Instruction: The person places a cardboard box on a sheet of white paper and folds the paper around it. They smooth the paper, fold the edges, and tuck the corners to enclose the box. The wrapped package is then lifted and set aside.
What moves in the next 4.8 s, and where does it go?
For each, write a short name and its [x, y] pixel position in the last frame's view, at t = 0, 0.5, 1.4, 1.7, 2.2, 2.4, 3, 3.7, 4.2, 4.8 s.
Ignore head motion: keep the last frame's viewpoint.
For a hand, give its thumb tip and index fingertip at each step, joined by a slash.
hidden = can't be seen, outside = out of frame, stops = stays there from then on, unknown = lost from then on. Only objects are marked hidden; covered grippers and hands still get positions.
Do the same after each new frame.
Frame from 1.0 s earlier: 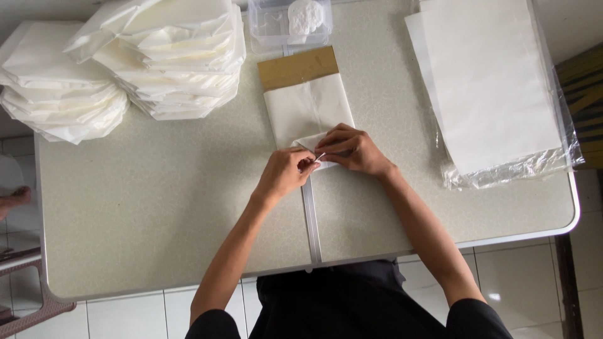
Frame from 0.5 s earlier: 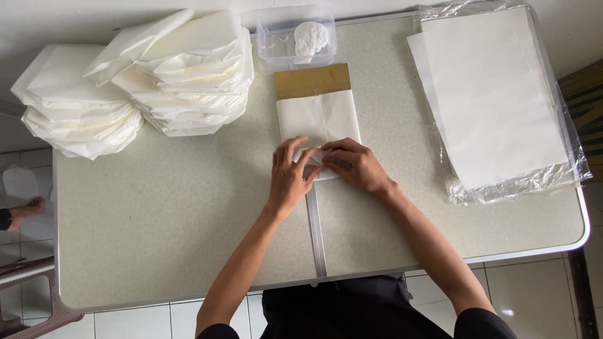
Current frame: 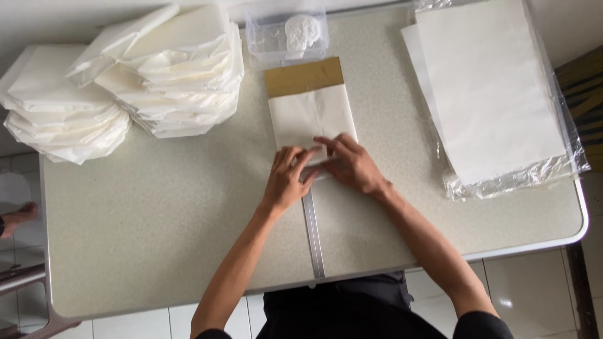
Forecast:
cardboard box wrapped in white paper: [311, 116] [311, 121] [309, 110] [302, 100] [308, 85] [310, 84] [299, 119] [305, 137] [296, 149] [308, 142]
left hand: [318, 172]/[319, 151] [320, 178]/[323, 164] [291, 165]/[273, 127] [287, 150]/[272, 128] [276, 142]/[278, 128] [298, 150]/[284, 127] [261, 150]/[274, 137] [291, 152]/[276, 132] [267, 145]/[266, 145] [258, 146]/[217, 126]
right hand: [321, 164]/[317, 143] [336, 176]/[325, 136] [338, 146]/[360, 106] [330, 161]/[353, 102] [333, 148]/[339, 132] [335, 145]/[341, 126] [377, 123]/[395, 88] [369, 153]/[386, 92] [341, 176]/[354, 108] [374, 124]/[381, 105]

